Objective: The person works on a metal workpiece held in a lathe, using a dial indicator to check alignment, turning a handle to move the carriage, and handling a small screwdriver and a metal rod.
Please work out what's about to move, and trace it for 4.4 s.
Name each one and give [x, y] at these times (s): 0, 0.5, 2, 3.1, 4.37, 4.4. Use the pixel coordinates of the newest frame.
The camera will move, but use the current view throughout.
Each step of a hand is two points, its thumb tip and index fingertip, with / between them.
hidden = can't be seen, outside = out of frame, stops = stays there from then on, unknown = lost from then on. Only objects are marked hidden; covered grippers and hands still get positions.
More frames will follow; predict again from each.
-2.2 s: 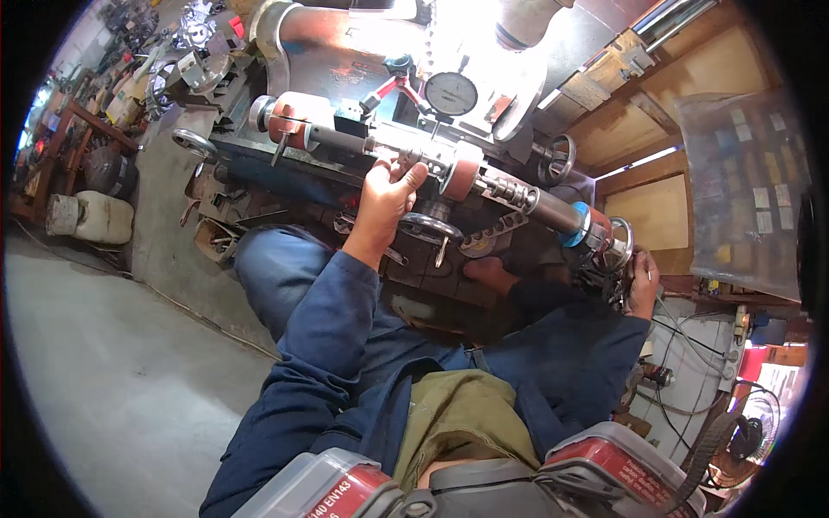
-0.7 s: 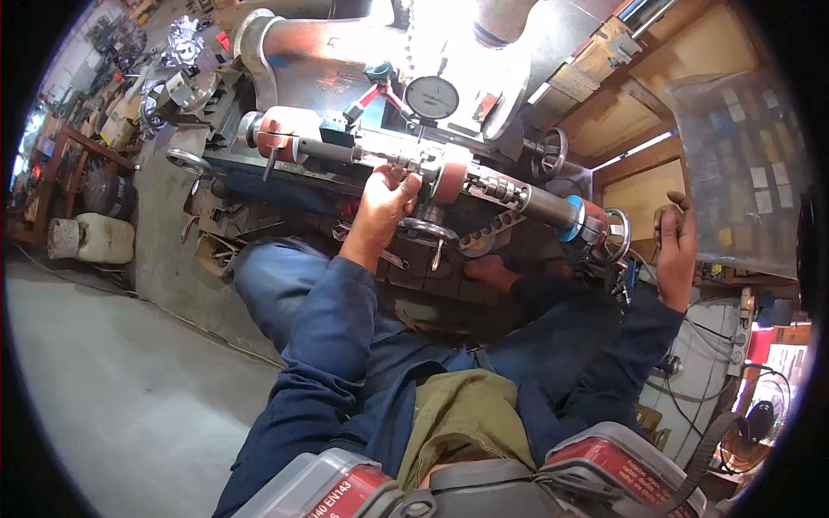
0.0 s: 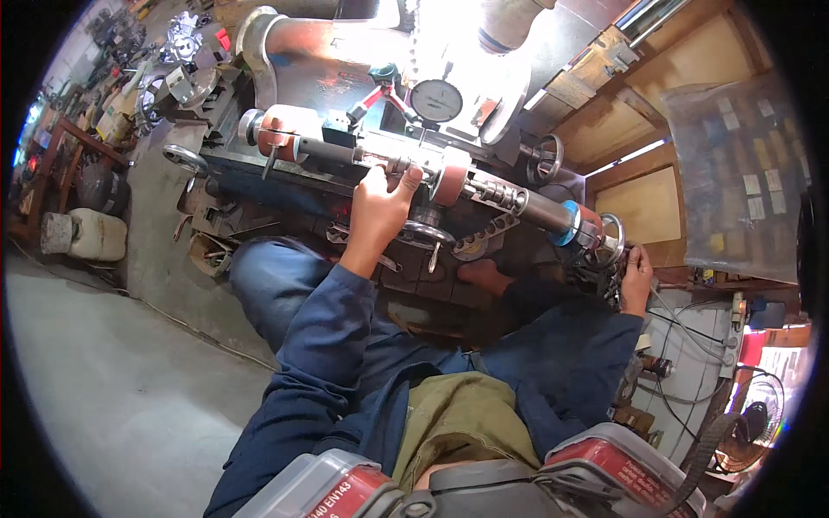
small thin metal rod: hidden hidden [507, 227] [487, 177] [527, 134] [527, 134]
left hand: [422, 170]/[394, 176] [424, 182]/[414, 168] stops
right hand: [636, 246]/[628, 244] [642, 203]/[648, 195] [482, 171]/[489, 179] [499, 173]/[484, 173] [527, 140]/[527, 131] [527, 141]/[527, 132]

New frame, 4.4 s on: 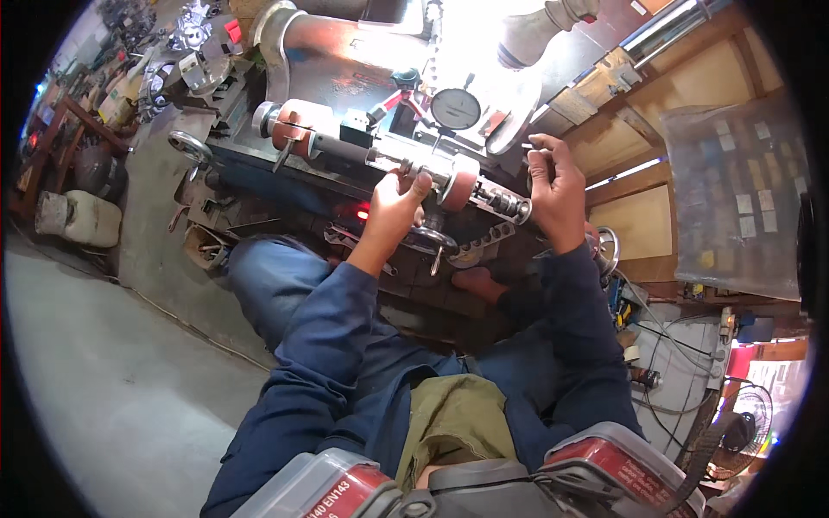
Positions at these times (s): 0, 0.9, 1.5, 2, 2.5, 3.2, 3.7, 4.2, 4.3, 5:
left hand: [432, 176]/[423, 177] [384, 171]/[416, 188] [410, 191]/[412, 196] [405, 220]/[399, 219] [410, 217]/[397, 219] [409, 218]/[394, 216] [420, 219]/[409, 216] [463, 317]/[479, 300] [470, 328]/[486, 310] [473, 346]/[483, 321]
right hand: [535, 154]/[536, 145] [507, 172]/[508, 168] [497, 173]/[493, 167] [495, 174]/[489, 168] [492, 178]/[487, 172] [500, 172]/[486, 165] [504, 159]/[498, 156] [620, 266]/[621, 259] [618, 267]/[619, 260] [619, 245]/[614, 243]

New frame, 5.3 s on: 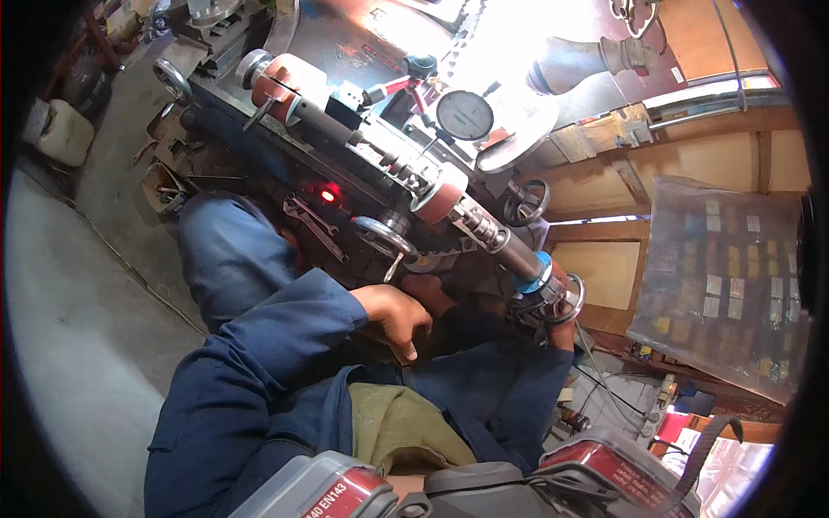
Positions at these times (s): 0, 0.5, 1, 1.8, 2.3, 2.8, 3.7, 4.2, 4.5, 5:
small thin metal rod: hidden hidden hidden hidden hidden hidden hidden [586, 297] [554, 270] [419, 173]
left hand: [411, 358]/[425, 331] [405, 355]/[422, 326] [404, 355]/[421, 326] [386, 172]/[364, 165] [394, 181]/[376, 162] [366, 176]/[357, 163] [367, 178]/[364, 171] [461, 291]/[463, 281] [485, 333]/[502, 313] [417, 182]/[430, 178]
right hand: [556, 297]/[554, 291] [587, 304]/[577, 301] [555, 307]/[549, 307] [573, 288]/[565, 284] [556, 301]/[558, 292] [552, 304]/[549, 299] [565, 283]/[564, 278] [603, 293]/[601, 292] [530, 310]/[521, 282] [581, 277]/[587, 271]

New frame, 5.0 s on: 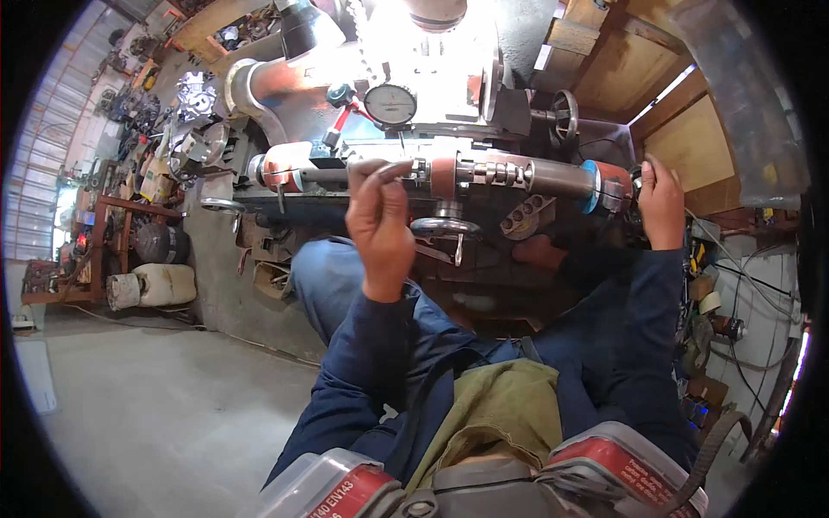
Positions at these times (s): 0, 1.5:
left hand: [395, 180]/[406, 169] [397, 158]/[401, 153]
right hand: [648, 164]/[654, 154] [649, 191]/[659, 170]

